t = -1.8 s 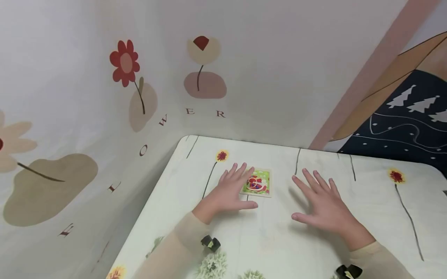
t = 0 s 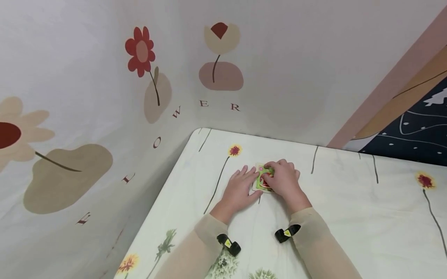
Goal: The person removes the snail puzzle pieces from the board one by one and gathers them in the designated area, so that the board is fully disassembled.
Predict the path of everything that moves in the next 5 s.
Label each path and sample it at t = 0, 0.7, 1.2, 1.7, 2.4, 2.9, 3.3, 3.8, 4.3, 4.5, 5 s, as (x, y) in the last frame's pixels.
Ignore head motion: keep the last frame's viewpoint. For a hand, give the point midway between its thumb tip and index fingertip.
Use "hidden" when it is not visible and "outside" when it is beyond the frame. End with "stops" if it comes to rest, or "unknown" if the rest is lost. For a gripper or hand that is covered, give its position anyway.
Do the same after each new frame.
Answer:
pink and green corner puzzle piece: (261, 170) (261, 169) (263, 167) (285, 171) (296, 175) (296, 176) hidden hidden hidden hidden hidden
right hand: (258, 171) (258, 170) (260, 169) (281, 173) (294, 176) (292, 178) (274, 173) (268, 173) stops

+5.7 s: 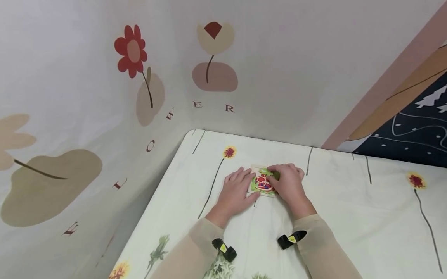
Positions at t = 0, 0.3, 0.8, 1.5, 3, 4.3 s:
green edge puzzle piece: (265, 171) (267, 171) (270, 170) (283, 169) (303, 178) (299, 178)
right hand: (261, 173) (262, 173) (266, 172) (282, 171) (303, 180) (286, 172)

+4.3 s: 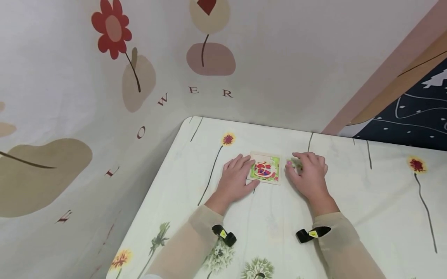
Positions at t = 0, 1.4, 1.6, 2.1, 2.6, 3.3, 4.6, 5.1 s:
green corner puzzle piece: (275, 160) (276, 161) (276, 161) (275, 160) (274, 160) (273, 161) (280, 158) (304, 163)
right hand: (285, 160) (270, 162) (271, 163) (271, 162) (270, 160) (266, 159) (274, 158) (299, 163)

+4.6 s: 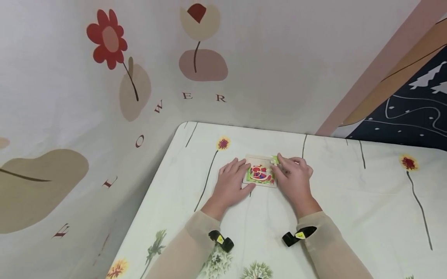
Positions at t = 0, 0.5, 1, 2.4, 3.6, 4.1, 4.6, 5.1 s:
green corner puzzle piece: (275, 160) (299, 164) (310, 166) (315, 169) stops
right hand: (269, 160) (294, 165) (307, 166) (311, 168) (306, 167) (270, 169) (251, 170) (248, 169)

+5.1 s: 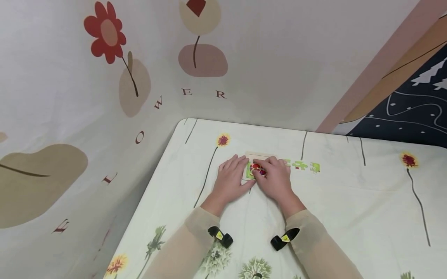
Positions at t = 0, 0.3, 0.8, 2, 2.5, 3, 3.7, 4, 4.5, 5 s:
green and red edge puzzle piece: (253, 166) (253, 166) (255, 166) (254, 166) (256, 166) (271, 167) (288, 172) stops
right hand: (248, 166) (248, 166) (249, 166) (247, 166) (248, 166) (263, 167) (284, 172) stops

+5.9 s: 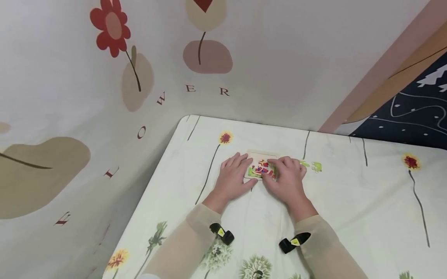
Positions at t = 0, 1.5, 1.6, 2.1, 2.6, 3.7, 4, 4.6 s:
red and purple snail-shell puzzle piece: (263, 165) (263, 164) (263, 165) (262, 165) (260, 165) (284, 169) (295, 170) (302, 174)
right hand: (260, 167) (254, 162) (254, 162) (252, 162) (251, 164) (277, 169) (290, 170) (294, 176)

